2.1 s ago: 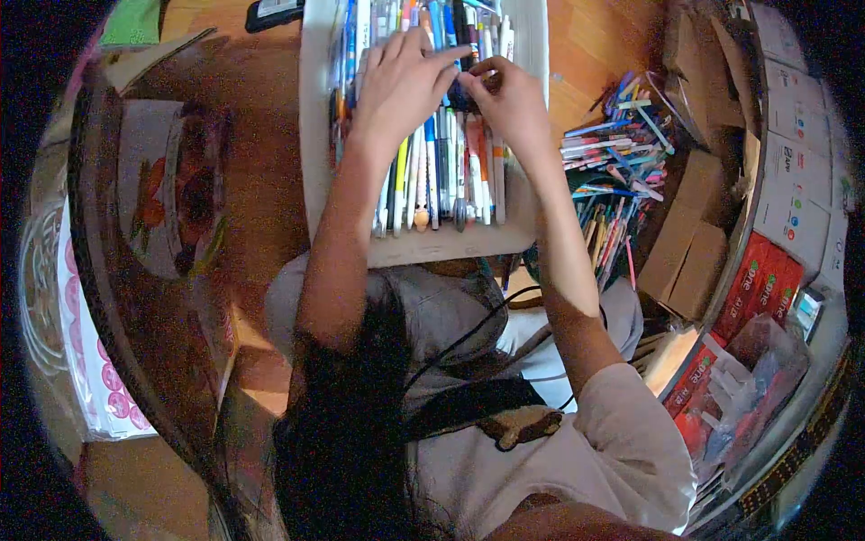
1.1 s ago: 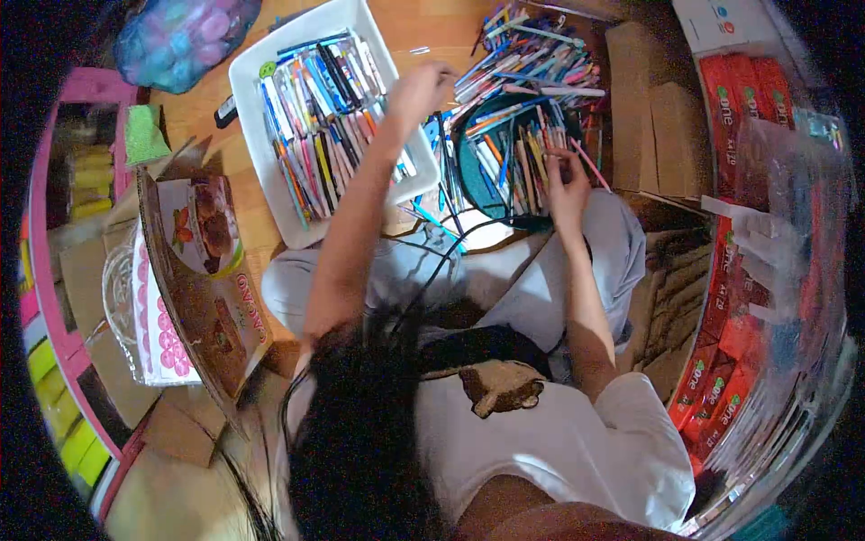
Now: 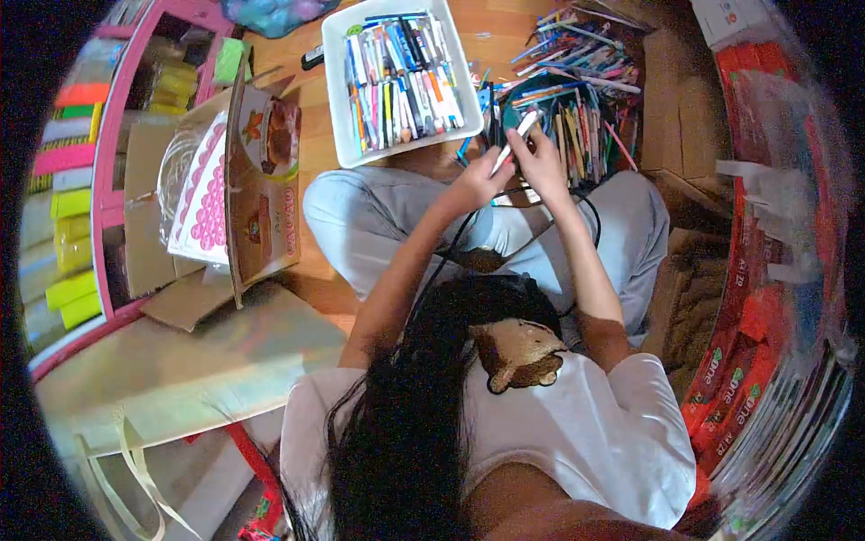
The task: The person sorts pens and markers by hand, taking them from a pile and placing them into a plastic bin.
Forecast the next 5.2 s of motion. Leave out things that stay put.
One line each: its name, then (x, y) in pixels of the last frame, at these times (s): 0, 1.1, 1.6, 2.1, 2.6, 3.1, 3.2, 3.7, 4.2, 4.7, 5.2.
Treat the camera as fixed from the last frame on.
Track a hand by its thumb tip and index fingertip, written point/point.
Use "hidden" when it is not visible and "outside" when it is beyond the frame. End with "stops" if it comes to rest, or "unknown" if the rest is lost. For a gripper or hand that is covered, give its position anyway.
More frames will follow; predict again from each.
thick white marker: (515, 141) (535, 107) (532, 115) (532, 114) (448, 40) hidden hidden hidden hidden hidden hidden
blue ballpoint pen: hidden hidden hidden hidden hidden hidden hidden (537, 64) (490, 12) (423, 26) hidden
left hand: (513, 168)/(504, 163) (420, 56)/(409, 47) (418, 46)/(411, 47) (424, 48)/(415, 44) (415, 56)/(419, 46) (417, 54)/(414, 34) (424, 58)/(420, 39) (424, 51)/(415, 38) (408, 48)/(408, 39) (413, 50)/(408, 38) (428, 54)/(427, 40)
right hand: (509, 133)/(515, 129) (556, 94)/(548, 96) (551, 102)/(542, 105) (544, 102)/(536, 102) (442, 29)/(447, 34) (417, 31)/(419, 20) (433, 23)/(435, 14) (549, 71)/(548, 61) (488, 17)/(490, 12) (434, 28)/(436, 26) (552, 29)/(546, 12)

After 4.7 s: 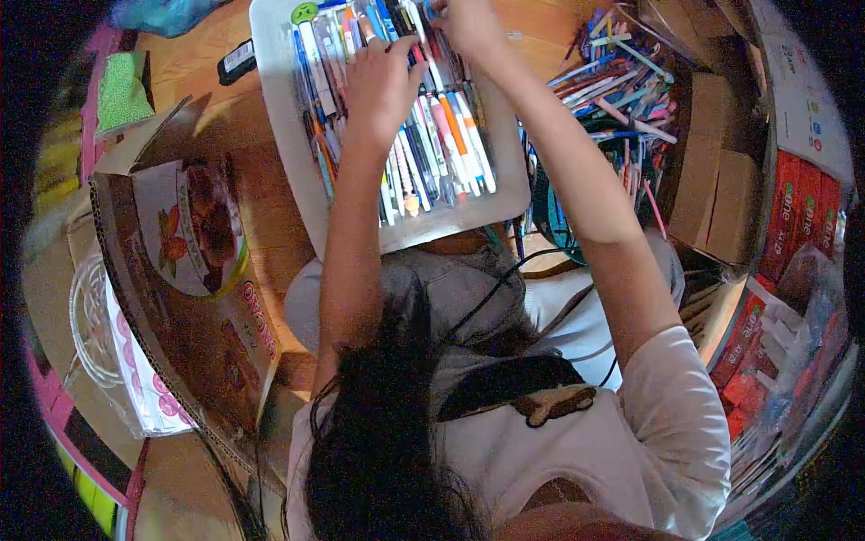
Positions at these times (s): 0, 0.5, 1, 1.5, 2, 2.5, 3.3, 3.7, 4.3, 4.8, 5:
pale green translucent pen: hidden (611, 41) (612, 20) (464, 12) (462, 35) hidden hidden hidden hidden hidden hidden
broad white marker: hidden hidden hidden hidden hidden hidden (568, 213) (577, 220) (597, 239) (501, 156) (487, 125)
orange pen: hidden hidden hidden hidden hidden hidden hidden hidden (600, 268) (608, 250) (613, 245)
left hand: (422, 61)/(413, 37) (450, 72)/(449, 46) (447, 68)/(445, 44) (437, 56)/(436, 33) (447, 70)/(444, 48) (463, 67)/(462, 43) (561, 199)/(577, 187) (561, 212)/(565, 200) (592, 288)/(581, 265) (509, 188)/(485, 185) (498, 159)/(466, 136)
right hand: (448, 18)/(450, 15) (608, 48)/(607, 22) (612, 17)/(609, 5) outside (444, 11)/(461, 2) (624, 159)/(626, 148) (622, 228)/(617, 219) (638, 217)/(630, 209) (585, 258)/(566, 245) (602, 233)/(575, 234) (607, 227)/(581, 228)

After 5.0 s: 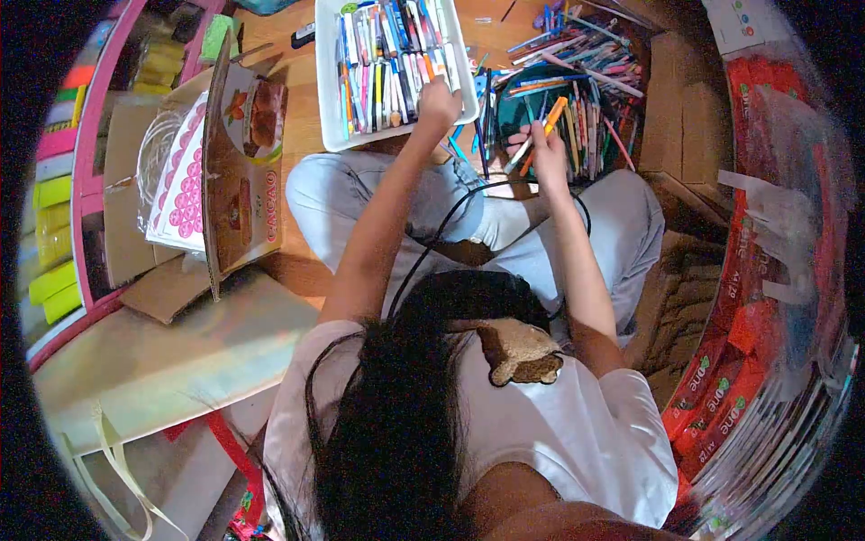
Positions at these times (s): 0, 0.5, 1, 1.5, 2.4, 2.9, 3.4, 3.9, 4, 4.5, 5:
slim white pen: (522, 151) (521, 151) (498, 134) (435, 24) hidden hidden hidden hidden hidden hidden hidden
orange pen: (545, 134) (540, 133) (509, 115) (512, 67) outside outside stops
mint green pen: hidden hidden (595, 27) (595, 27) (595, 27) (595, 27) (595, 27) (590, 27) (567, 15) outside outside
left hand: (459, 91)/(440, 78) (459, 102)/(452, 75) (500, 101)/(502, 107) (441, 8)/(436, 14) (420, 19)/(418, 20) (384, 35)/(387, 32) (378, 32)/(382, 28) stops
right hand: (538, 120)/(521, 130) (532, 122)/(516, 131) (502, 104)/(488, 120) (503, 49)/(501, 73) (451, 1)/outside outside outside (586, 29)/(586, 21) (577, 21)/(579, 15) outside outside

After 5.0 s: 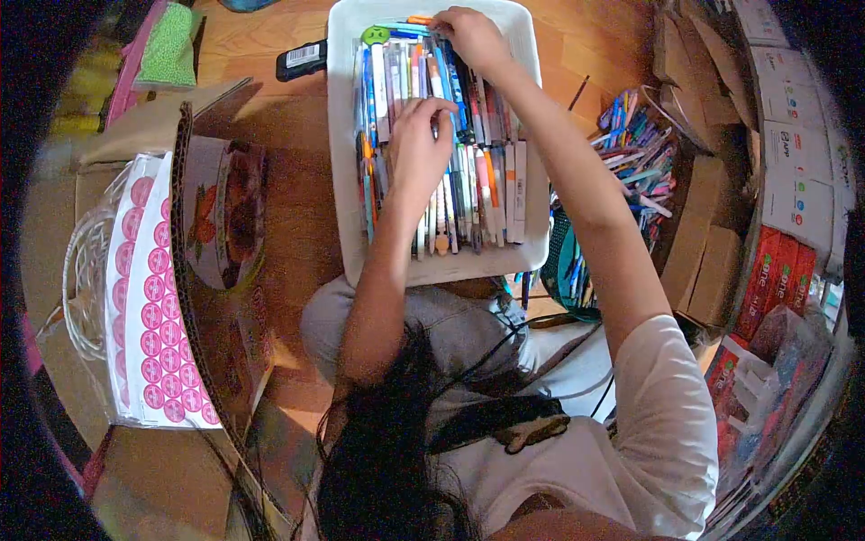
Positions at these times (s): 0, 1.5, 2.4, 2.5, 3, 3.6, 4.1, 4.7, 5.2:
mint green pen: (408, 28) (453, 34) hidden hidden hidden hidden hidden hidden hidden
white pen with dark tip: hidden hidden (612, 321) (601, 322) (512, 270) (360, 205) (371, 185) hidden hidden
dark blue clear pen: hidden (627, 63) (656, 303) (650, 302) (638, 257) (621, 249) (618, 246) (607, 245) (441, 230)
pale pink character pen: hidden (632, 87) (633, 316) (626, 317) (597, 297) (584, 295) (581, 293) (576, 295) (527, 312)
yellow pen: hidden (636, 98) (619, 335) (612, 338) (584, 319) (574, 316) (572, 315) (568, 317) (536, 334)
hot pink pen: hidden hidden (611, 333) (603, 337) (574, 322) (564, 321) (561, 321) (557, 322) hidden
left hand: (446, 112)/(452, 107) (445, 112)/(452, 107) (605, 346)/(589, 322) (597, 342)/(582, 321) (512, 310)/(497, 300) (377, 242)/(365, 244) (376, 226)/(364, 225) (374, 240)/(371, 237) (454, 229)/(443, 215)
right hand: (443, 31)/(437, 26) (619, 92)/(625, 97) (653, 310)/(628, 299) (644, 312)/(618, 302) (611, 291)/(594, 278) (599, 282)/(580, 281) (593, 282)/(576, 281) (585, 283)/(569, 281) (529, 316)/(510, 302)

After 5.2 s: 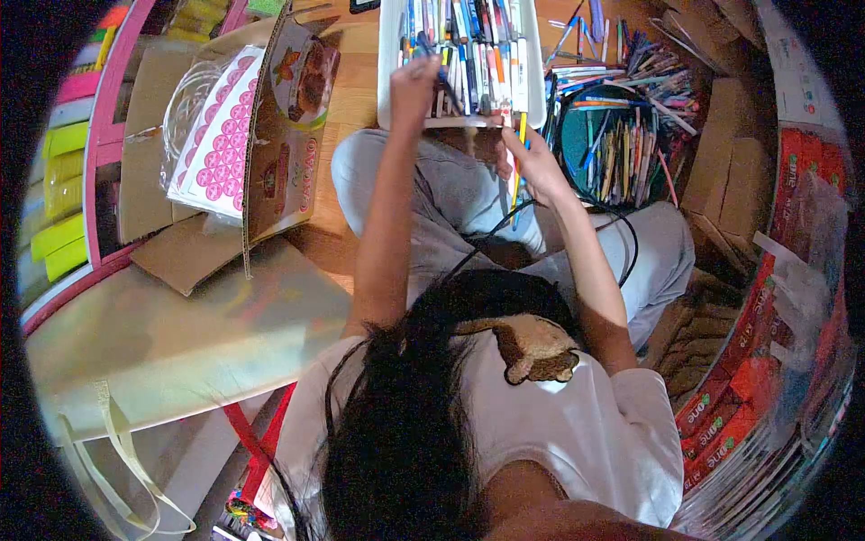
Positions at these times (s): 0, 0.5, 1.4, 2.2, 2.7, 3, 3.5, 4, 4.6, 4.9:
pale pink character pen: (507, 133) (526, 128) (476, 100) (466, 77) hidden hidden hidden hidden hidden hidden
yellow pen: (519, 158) (540, 155) (553, 169) (577, 157) (586, 167) (589, 172) (473, 67) (464, 64) (457, 60) (453, 56)
hot pink pen: hidden hidden (529, 178) (538, 166) (539, 159) (547, 155) (433, 64) hidden hidden hidden
light blue pen: hidden hidden hidden hidden (577, 144) (578, 139) (577, 138) (577, 137) (573, 140) (540, 153)
left hand: (442, 62)/(441, 62) (437, 77)/(414, 79) (472, 71)/(469, 67) (487, 56)/(465, 44) (519, 118)/(526, 145) (547, 173)/(534, 174) (459, 83)/(440, 94) (464, 76)/(440, 85) (456, 75)/(439, 79) (452, 65)/(438, 77)
right hand: (505, 130)/(493, 127) (525, 124)/(509, 120) (521, 133)/(504, 136) (548, 119)/(525, 117) (569, 119)/(544, 108) (567, 118)/(551, 105) (581, 115)/(565, 113) (563, 117)/(553, 118) (561, 119)/(550, 121) (553, 122)/(549, 106)

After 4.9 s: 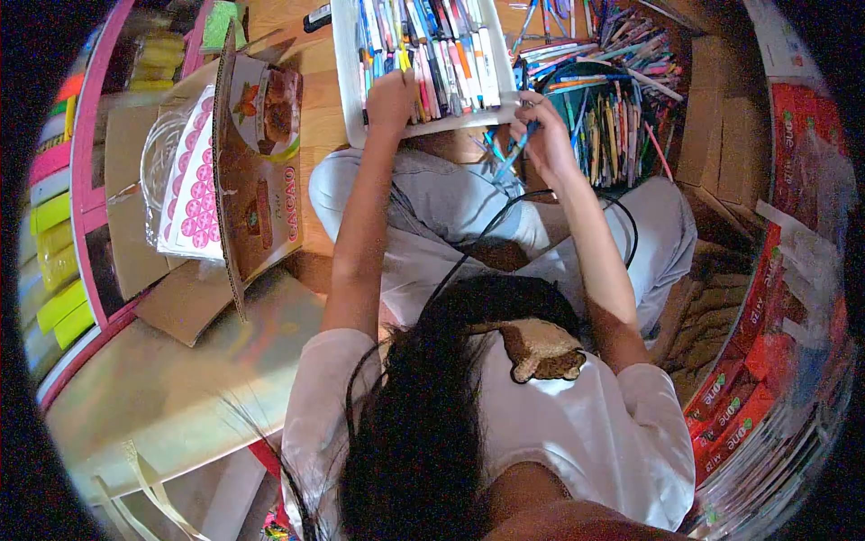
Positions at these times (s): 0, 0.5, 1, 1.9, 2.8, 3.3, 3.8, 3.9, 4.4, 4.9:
yellow pen: (404, 65) (393, 71) (382, 78) (382, 78) (382, 78) hidden hidden hidden hidden hidden
light blue pen: (515, 151) (407, 87) (398, 85) (398, 85) (398, 85) hidden hidden hidden hidden hidden
cream yellow pen: hidden hidden hidden (619, 131) (476, 84) (450, 78) (437, 79) (437, 79) (435, 78) (444, 79)
white and silver pen: hidden hidden hidden hidden (493, 80) (470, 72) (470, 71) (465, 71) (475, 63) (471, 65)
left hand: (413, 70)/(402, 84) (376, 58)/(383, 62) (412, 79)/(401, 71) (396, 58)/(393, 59) (479, 71)/(476, 77) (458, 89)/(456, 75) (442, 83)/(422, 76) (443, 84)/(425, 81) (441, 72)/(425, 70) (445, 70)/(430, 68)
right hand: (525, 114)/(519, 98) (396, 76)/(401, 56) (511, 81)/(512, 69) (607, 140)/(623, 139) (472, 85)/(480, 90) (446, 72)/(462, 78) (447, 72)/(465, 76) (446, 73)/(464, 78) (457, 77)/(473, 78) (452, 77)/(476, 76)

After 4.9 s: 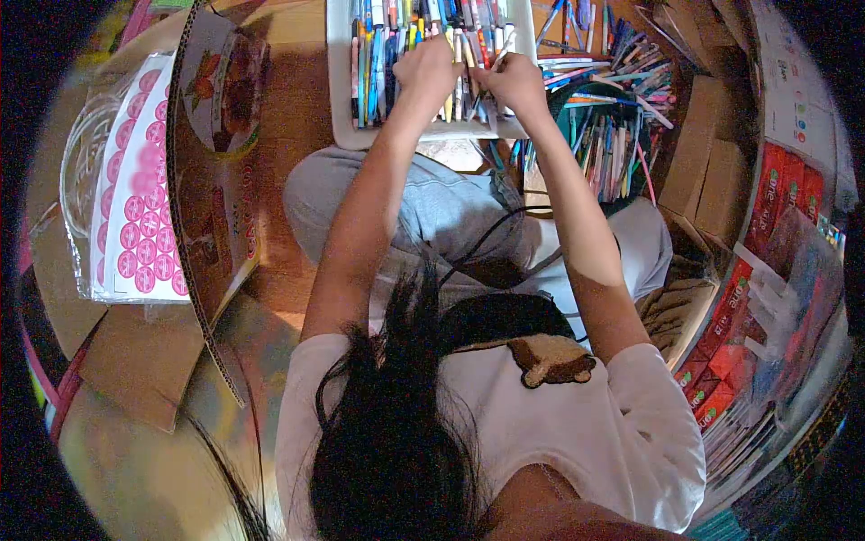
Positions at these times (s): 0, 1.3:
white and silver pen: (495, 65) (519, 53)
left hand: (462, 64)/(443, 58) (487, 48)/(473, 45)
right hand: (472, 75)/(495, 78) (503, 61)/(506, 71)

